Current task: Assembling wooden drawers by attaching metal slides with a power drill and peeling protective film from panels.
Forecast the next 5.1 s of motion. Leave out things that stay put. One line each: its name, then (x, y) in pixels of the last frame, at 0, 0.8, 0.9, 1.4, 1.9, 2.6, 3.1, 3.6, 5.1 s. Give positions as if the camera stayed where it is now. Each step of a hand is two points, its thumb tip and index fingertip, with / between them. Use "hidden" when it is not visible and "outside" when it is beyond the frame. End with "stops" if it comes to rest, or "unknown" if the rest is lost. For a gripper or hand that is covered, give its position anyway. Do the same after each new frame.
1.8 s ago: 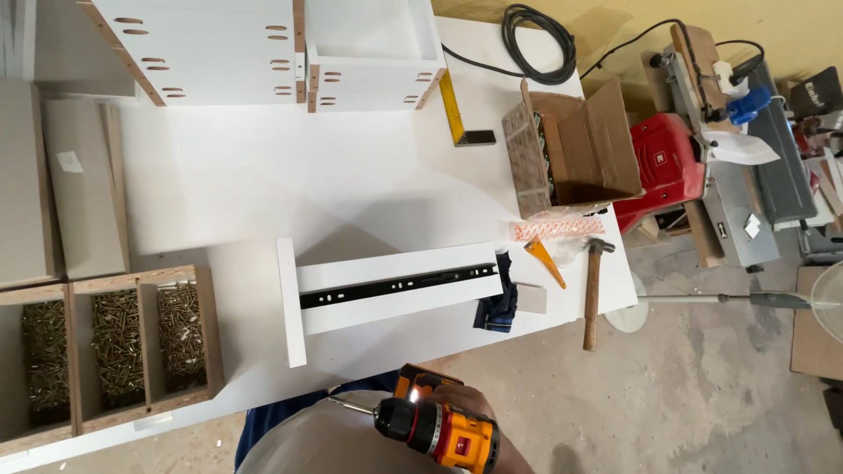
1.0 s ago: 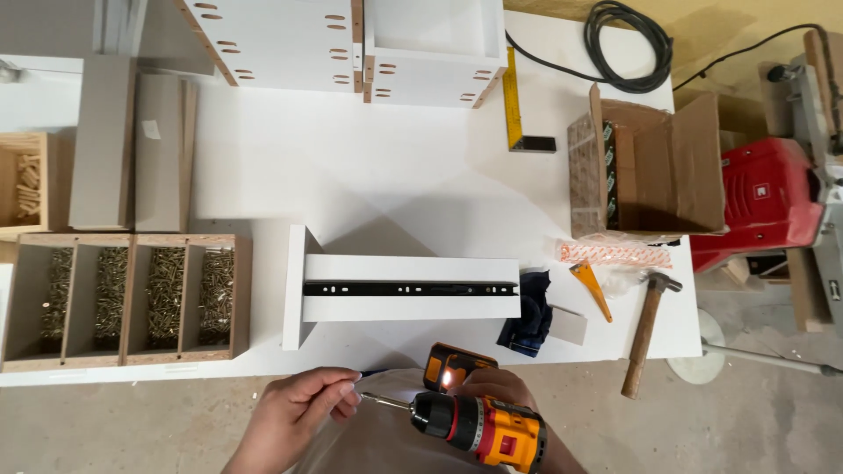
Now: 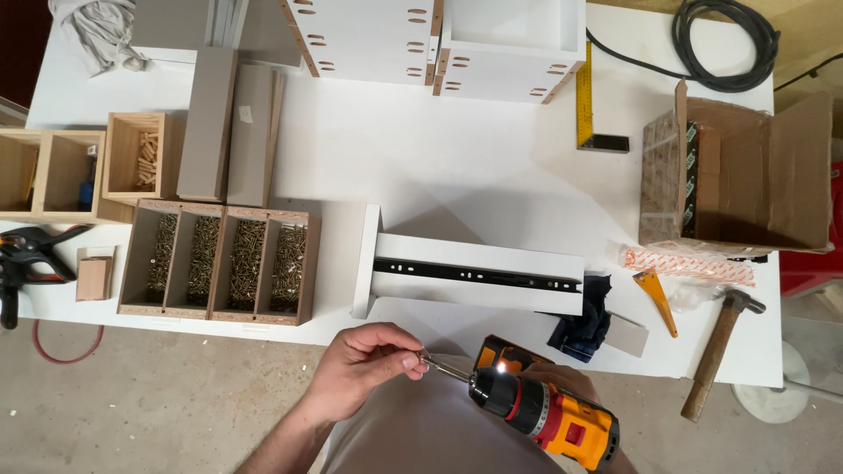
orange and black cordless drill: (543, 406) (554, 414) (560, 384) (439, 242) (433, 243) (435, 242) (435, 241) (434, 260) (435, 261)
small metal screw: (423, 358) (408, 372) hidden hidden hidden hidden hidden hidden hidden
left hand: (415, 361)/(419, 352) (403, 378)/(404, 373) (403, 351)/(407, 348) (399, 269)/(391, 263) (399, 267)/(388, 265) (401, 266)/(389, 265) (401, 266)/(394, 263) (401, 265)/(387, 267) (383, 269)/(381, 217)
right hand: (518, 409)/(518, 381) (543, 446)/(537, 384) (554, 431)/(545, 385) (462, 287)/(491, 289) (455, 288)/(482, 286) (459, 287)/(489, 290) (462, 286)/(491, 288) (461, 297)/(487, 294) (469, 293)/(488, 296)

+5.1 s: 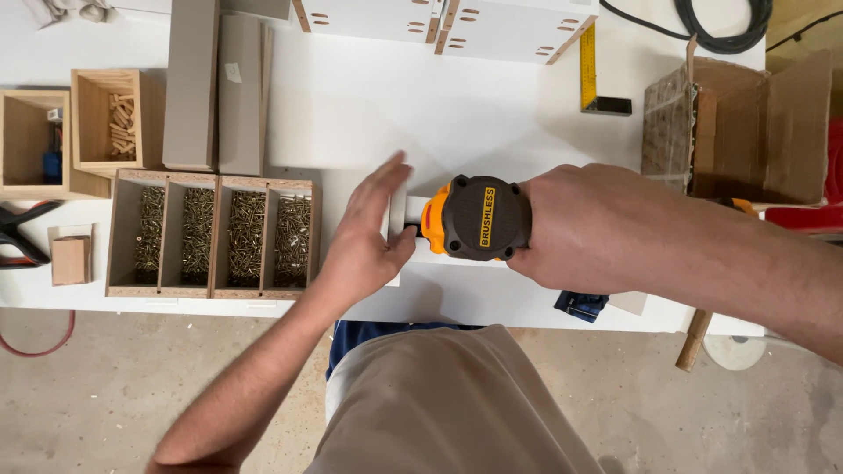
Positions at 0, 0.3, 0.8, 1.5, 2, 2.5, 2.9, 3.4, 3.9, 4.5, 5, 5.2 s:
orange and black cordless drill: (481, 219) (475, 219) (477, 221) (474, 211) (471, 222) (469, 222) (470, 221) (468, 224) (469, 212) (775, 287) (641, 353) (657, 313)
white drawer with grey front and metal slide: (435, 253) (435, 253) (435, 253) (435, 253) (435, 253) (435, 253) (435, 253) (435, 253) (435, 253) (489, 231) (492, 278) (490, 287)
left hand: (407, 234)/(406, 178) (405, 231)/(385, 167) (402, 232)/(383, 169) (400, 233)/(380, 168) (399, 233)/(380, 169) (398, 233)/(379, 169) (398, 233)/(381, 169) (400, 234)/(380, 170) (400, 231)/(380, 169) (390, 227)/(370, 166) (365, 332)/(370, 332) (361, 346)/(361, 345)
right hand: (522, 249)/(538, 252) (516, 245)/(542, 251) (527, 238)/(539, 251) (532, 227)/(541, 241) (521, 235)/(517, 240) (527, 230)/(521, 243) (528, 228)/(517, 239) (527, 226)/(521, 237) (522, 224)/(530, 231) (739, 302)/(750, 272) (616, 340)/(619, 342) (631, 304)/(636, 299)

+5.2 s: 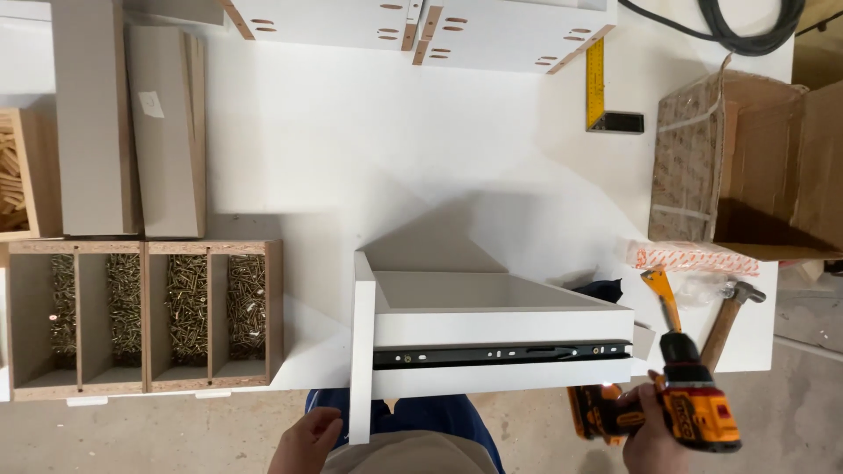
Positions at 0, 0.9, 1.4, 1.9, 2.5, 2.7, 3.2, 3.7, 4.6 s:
orange and black cordless drill: (678, 402) (651, 238) stops
white drawer with grey front and metal slide: (485, 342) (442, 313) (466, 309) (514, 345) (459, 367) (469, 324) (460, 314) (463, 327) (492, 352)
small metal screw: (406, 357) (363, 317) (382, 314) (439, 351) hidden hidden hidden hidden hidden
left hand: (338, 421)/(340, 415) (321, 353)/(314, 345) (347, 290)/(371, 307) (382, 343)/(385, 282) (636, 423)/(505, 366) (662, 331)/(530, 310) (635, 317)/(538, 293) (611, 328)/(530, 295) outside
right hand: (648, 384)/(652, 375) (620, 233)/(630, 229) (566, 313)/(552, 297) (610, 290)/(569, 282) (583, 312)/(526, 299) (565, 324)/(513, 310) (509, 332)/(473, 313) (477, 361)/(456, 357) outside

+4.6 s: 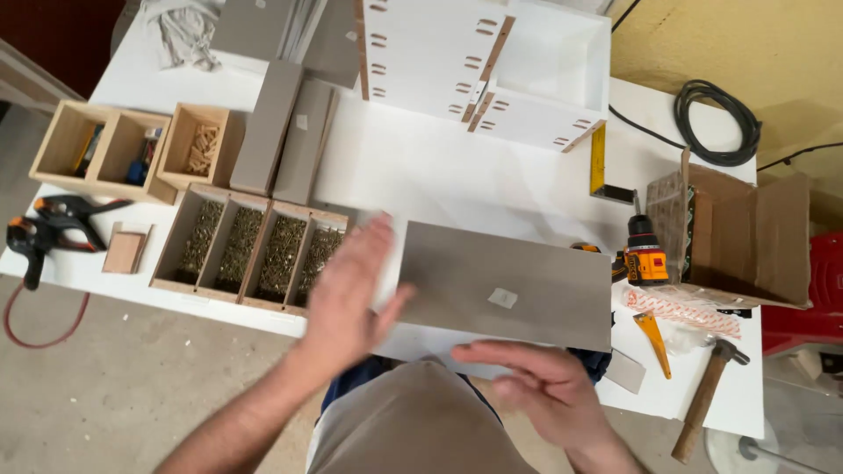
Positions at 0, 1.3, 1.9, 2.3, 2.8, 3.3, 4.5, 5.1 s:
dark blue cloth: (595, 362) (602, 339) (649, 361) (642, 348) stops
left hand: (408, 294)/(385, 238) (582, 396)/(575, 384) (623, 353)/(613, 352) (645, 372)/(644, 371) (609, 346)/(609, 345) (596, 343)/(594, 343) (594, 331)/(589, 328) (619, 345)/(606, 322)
right hand: (504, 370)/(483, 358) (592, 351)/(605, 322) (660, 341)/(656, 335) (640, 349)/(635, 340) (634, 359)/(635, 356) (605, 348)/(604, 345) (642, 322)/(637, 324) (617, 322)/(614, 318)

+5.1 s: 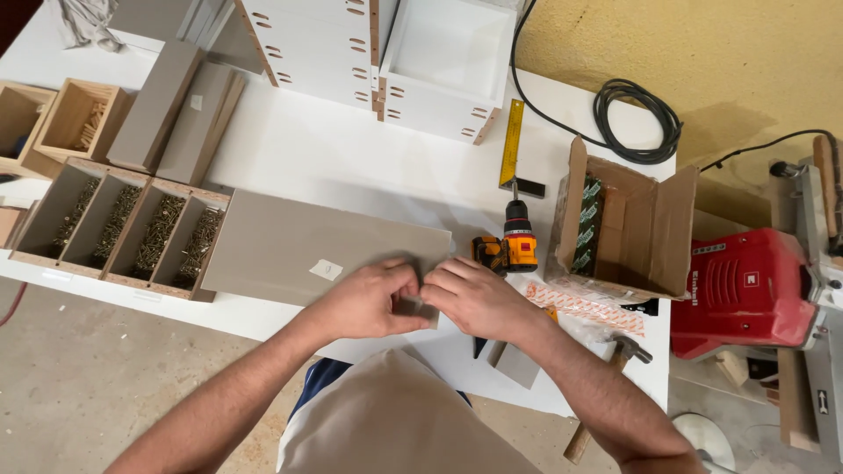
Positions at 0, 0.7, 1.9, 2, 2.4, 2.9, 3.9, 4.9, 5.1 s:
white drawer with grey front and metal slide: (329, 259) (329, 259) (329, 259) (329, 259) (329, 259) (329, 259) (347, 266) stops
clear protective film: (416, 298) (415, 275) (369, 256) (369, 260) (367, 240) (359, 239) (265, 239) (156, 223) (137, 221)
left hand: (422, 322)/(412, 298) (412, 292)/(404, 292) (382, 251)/(382, 255) (379, 249)/(379, 249) (364, 231)/(362, 236) (350, 229)/(352, 234) (220, 206)/(223, 211) (55, 186)/(58, 187) (20, 181)/(23, 182)
right hand: (425, 298)/(429, 296) (428, 273)/(427, 267) (367, 248)/(362, 248) (365, 250)/(356, 249) (460, 209)/(457, 217) (399, 349)/(414, 225) (406, 340)/(406, 229) (412, 343)/(411, 236) (415, 343)/(411, 237)

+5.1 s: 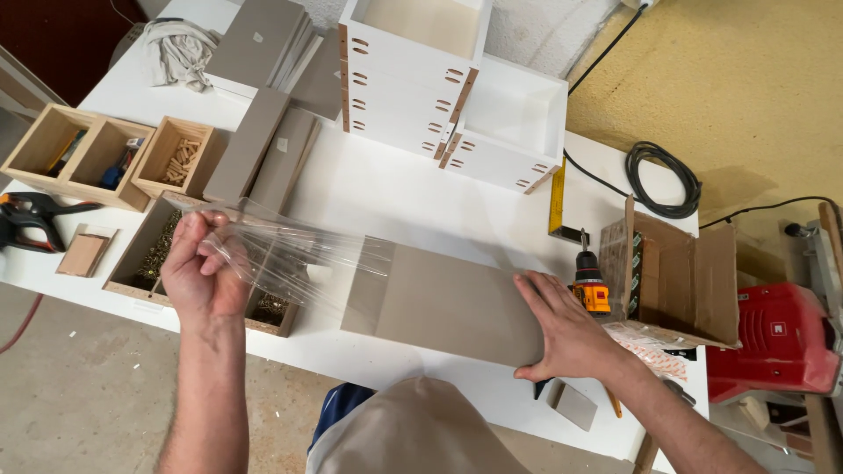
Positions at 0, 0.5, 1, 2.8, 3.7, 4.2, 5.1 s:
dark blue cloth: (540, 388) (540, 388) (540, 388) (540, 388) (540, 388) (540, 388) (604, 388)
clear protective film: (287, 257) (244, 250) (226, 252) hidden (662, 414) (680, 373) (669, 376)
left hand: (198, 218)/(204, 219) (148, 211)/(147, 212) (117, 208)/(119, 206) unknown
right hand: (518, 379)/(515, 279) (516, 380)/(514, 278) (515, 380)/(513, 278) (484, 400)/(502, 283) (646, 436)/(666, 418) (659, 375)/(664, 361) (607, 395)/(607, 400)

